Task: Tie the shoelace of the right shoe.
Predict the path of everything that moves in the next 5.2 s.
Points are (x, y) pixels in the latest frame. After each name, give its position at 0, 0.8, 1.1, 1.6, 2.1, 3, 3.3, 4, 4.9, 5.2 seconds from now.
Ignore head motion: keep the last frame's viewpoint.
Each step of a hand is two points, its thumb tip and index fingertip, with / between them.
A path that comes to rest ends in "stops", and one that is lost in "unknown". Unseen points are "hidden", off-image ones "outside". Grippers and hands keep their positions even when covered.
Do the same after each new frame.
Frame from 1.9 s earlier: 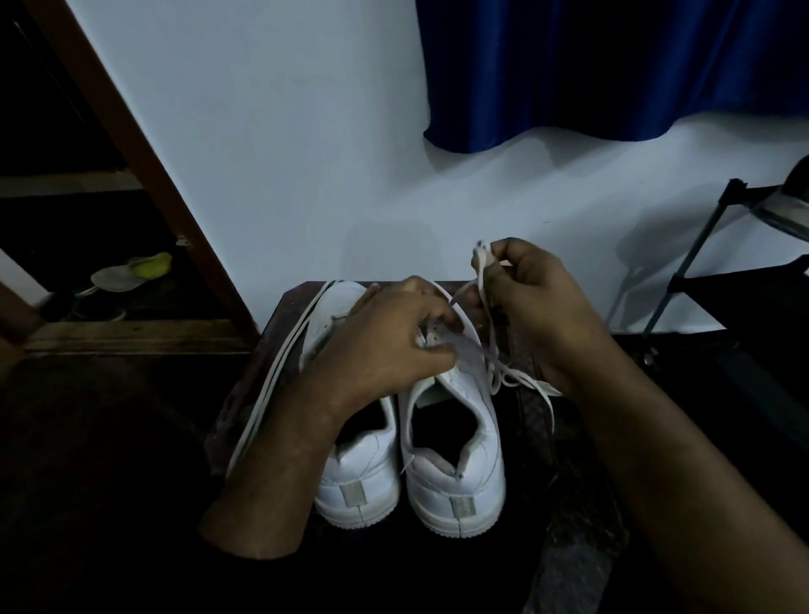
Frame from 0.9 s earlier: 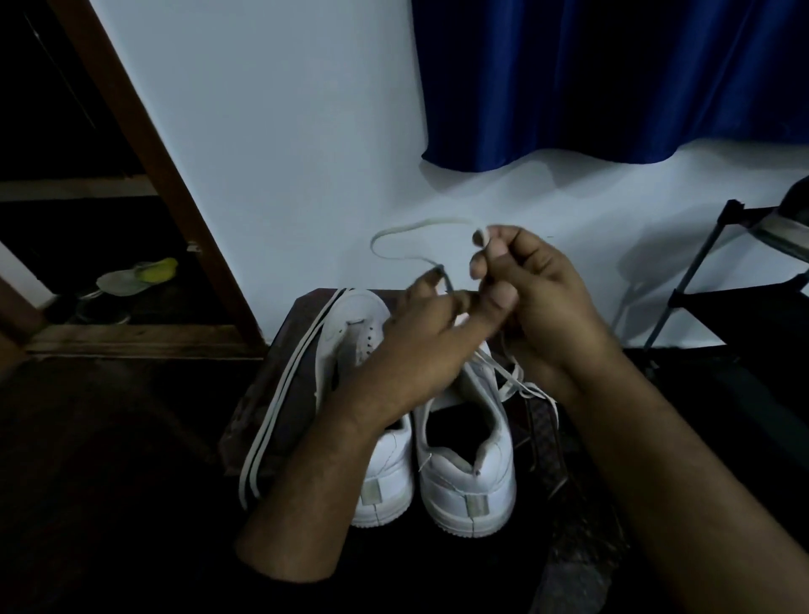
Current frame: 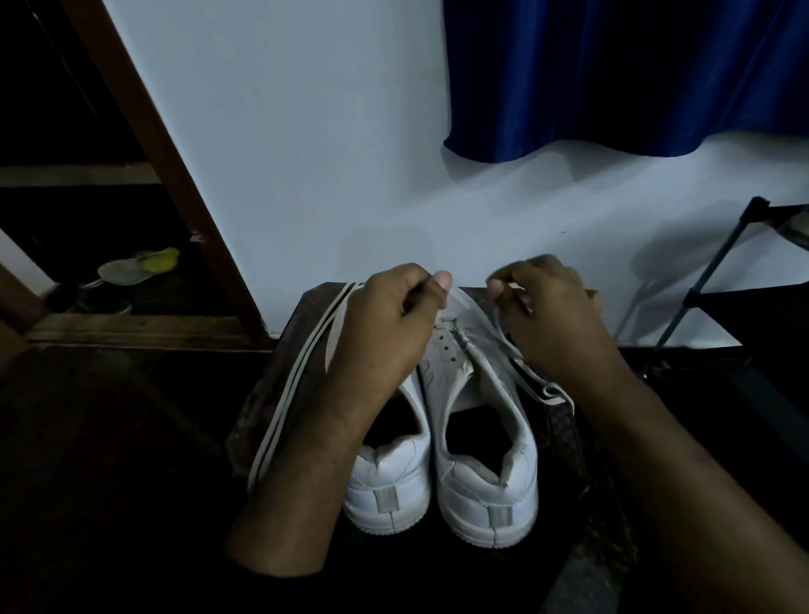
white shoelace: (503, 339) (513, 356) (475, 332) (458, 328) (456, 335) (446, 329) (433, 323) (429, 324) (430, 332) (478, 293)
left hand: (443, 270)/(434, 311) (511, 367)/(472, 331) (449, 367)/(450, 336) (444, 338)/(439, 351) (373, 275)/(388, 281) (431, 320)/(414, 319) (397, 275)/(412, 293) (402, 295)/(388, 316) (375, 314)/(376, 292) (489, 300)/(468, 268)
right hand: (489, 284)/(488, 286) (480, 306)/(481, 311) (467, 320)/(470, 324) (447, 328)/(452, 338) (469, 316)/(487, 332) (463, 302)/(460, 300) (462, 306)/(456, 300) (469, 337)/(499, 347) (483, 308)/(506, 335) (491, 244)/(470, 246)

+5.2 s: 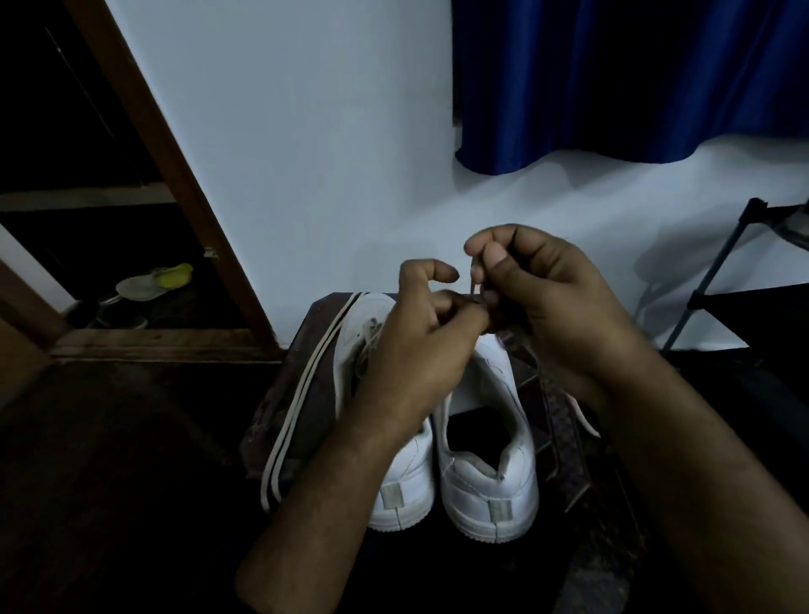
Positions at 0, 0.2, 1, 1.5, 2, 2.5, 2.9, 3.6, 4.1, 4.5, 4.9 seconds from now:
white shoelace: (474, 297) (500, 298) (481, 319) (458, 332) (456, 316) (445, 325) (455, 324) (459, 320) (449, 336) (441, 338) (442, 336)
left hand: (485, 304)/(464, 275) (513, 323)/(480, 284) (443, 319)/(469, 306) (413, 285)/(423, 289) (417, 292)/(420, 300) (433, 304)/(432, 307) (459, 312)/(443, 312) (448, 311)/(450, 319) (439, 364)/(450, 350) (428, 358)/(448, 360) (428, 342)/(436, 351)
right hand: (484, 252)/(465, 254) (494, 246)/(473, 232) (524, 265)/(514, 239) (489, 300)/(481, 302) (503, 315)/(522, 331) (442, 328)/(446, 322) (468, 312)/(469, 317) (461, 314)/(458, 317) (463, 336)/(458, 337) (446, 339)/(450, 339) (453, 336)/(451, 333)

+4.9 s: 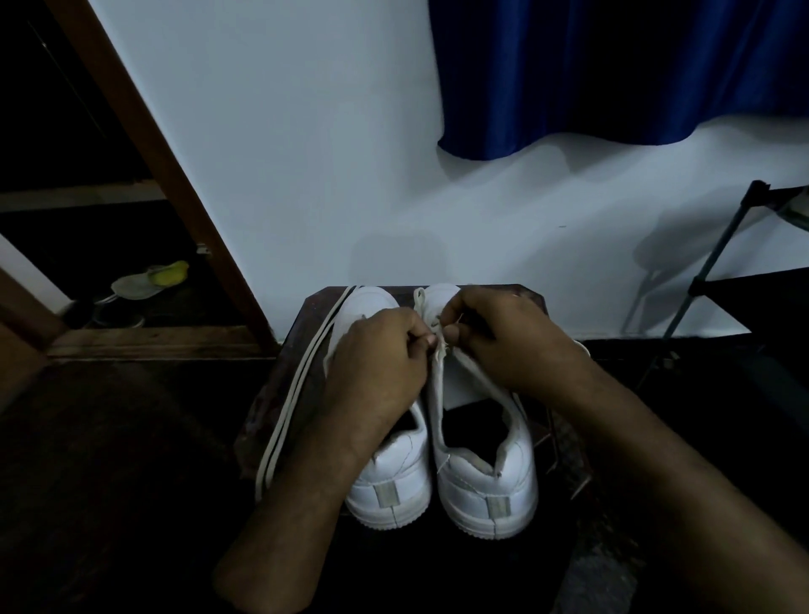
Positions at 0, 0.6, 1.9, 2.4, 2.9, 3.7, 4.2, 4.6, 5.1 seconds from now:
white shoelace: (437, 329) (441, 330) (426, 333) (417, 343) (422, 351) (418, 339) (400, 331) (398, 318) (402, 318)
left hand: (423, 335)/(431, 345) (419, 337)/(419, 352) (415, 339)/(416, 354) (390, 326)/(375, 328) (418, 340)/(424, 313) (423, 312)/(416, 321) (359, 230)/(380, 247) (407, 257)/(408, 246) (313, 251)/(320, 259)
right hand: (448, 329)/(446, 326) (455, 270)/(465, 314) (433, 328)/(443, 335) (435, 310)/(444, 343) (438, 330)/(418, 327) (421, 294)/(440, 336) (446, 279)/(457, 284) (403, 297)/(402, 298) (480, 242)/(480, 273)

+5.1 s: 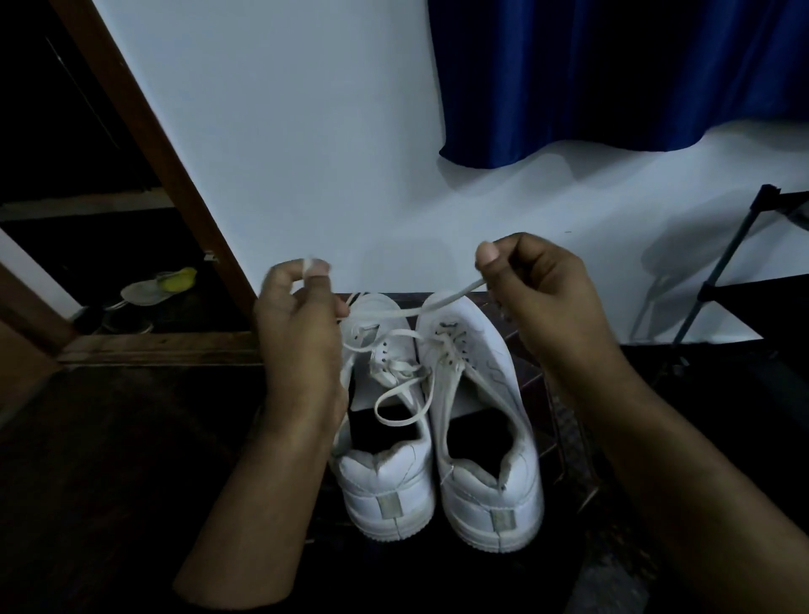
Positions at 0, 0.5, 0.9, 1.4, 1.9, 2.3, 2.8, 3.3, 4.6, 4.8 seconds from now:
white shoelace: (404, 327) (444, 318) (426, 333) (450, 334) (456, 333) (456, 343) (459, 347) (464, 346) (441, 338) (449, 337)
left hand: (316, 260)/(323, 267) (462, 296)/(445, 277) (394, 289)/(391, 314) (457, 309)/(464, 286) (453, 316)/(464, 309) (451, 329)/(451, 331) (459, 344)/(460, 354) (460, 337)/(459, 344) (398, 311)/(412, 307) (402, 288)/(406, 295)
right hand: (483, 250)/(483, 281) (441, 298)/(439, 300) (472, 278)/(478, 294) (447, 315)/(451, 310) (469, 304)/(469, 310) (469, 364)/(471, 343) (494, 345)/(477, 349) (472, 331)/(476, 350) (481, 334)/(492, 341) (493, 279)/(483, 321)

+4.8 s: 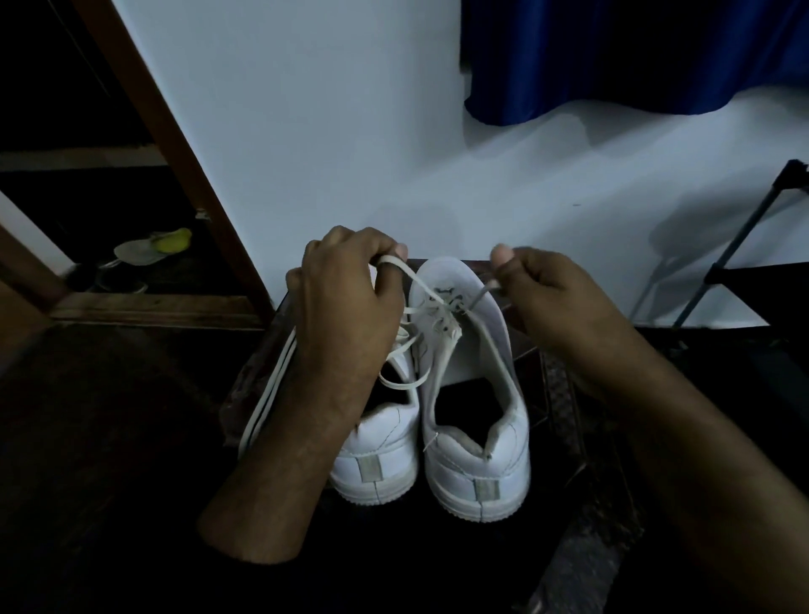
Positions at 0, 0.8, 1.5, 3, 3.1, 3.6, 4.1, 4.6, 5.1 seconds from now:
white shoelace: (442, 301) (470, 296) (488, 293) (488, 267) (492, 297) (454, 311) (452, 282) (457, 277) (461, 286)
left hand: (394, 246)/(399, 255) (436, 282)/(434, 275) (463, 304)/(455, 297) (515, 300)/(493, 269) (481, 268)/(469, 256) (443, 249)/(442, 246) (426, 242)/(431, 249) (426, 262)/(439, 262) (475, 303)/(443, 277)
right hand: (493, 238)/(479, 286) (530, 207)/(512, 244) (506, 242)/(493, 287) (526, 206)/(500, 175) (534, 210)/(507, 198) (471, 256)/(470, 253) (509, 249)/(501, 259) (498, 254)/(488, 260) (481, 264)/(471, 263)

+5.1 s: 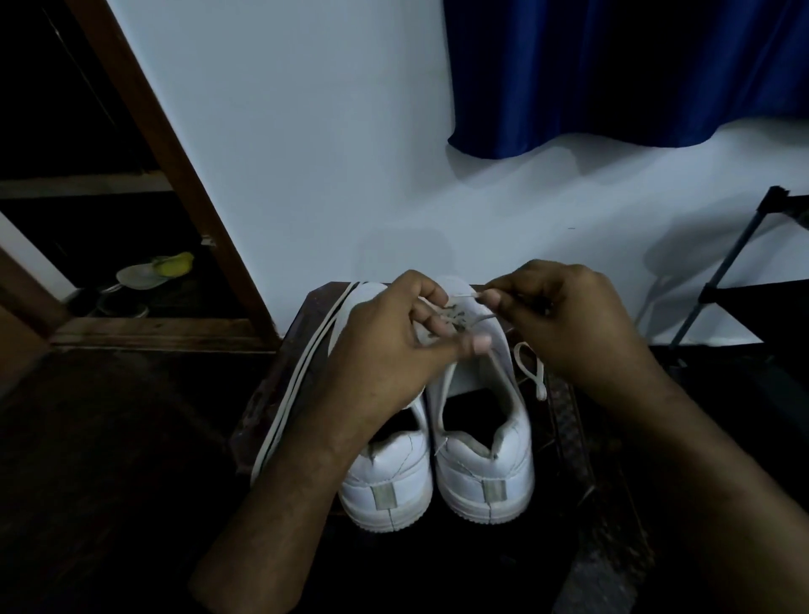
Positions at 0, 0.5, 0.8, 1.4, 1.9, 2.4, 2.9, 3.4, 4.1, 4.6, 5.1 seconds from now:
white shoelace: (468, 314) (450, 325) (443, 328) (446, 326) (450, 334) (431, 336) (426, 321) (414, 340) (413, 365) (429, 372) (435, 361)
left hand: (483, 331)/(450, 306) (426, 335)/(441, 340) (419, 337)/(439, 350) (420, 320)/(430, 326) (413, 314)/(414, 325) (372, 248)/(378, 276) (392, 266)/(413, 295) (428, 312)/(421, 333) (405, 346)/(407, 315) (432, 354)/(429, 367) (433, 351)/(432, 359)
right hand: (486, 293)/(476, 292) (466, 326)/(464, 326) (454, 324)/(456, 329) (458, 304)/(456, 326) (498, 250)/(483, 301) (475, 281)/(473, 297) (452, 301)/(453, 305) (425, 341)/(426, 336) (440, 342)/(447, 333) (476, 346)/(456, 331) (474, 345)/(454, 326)

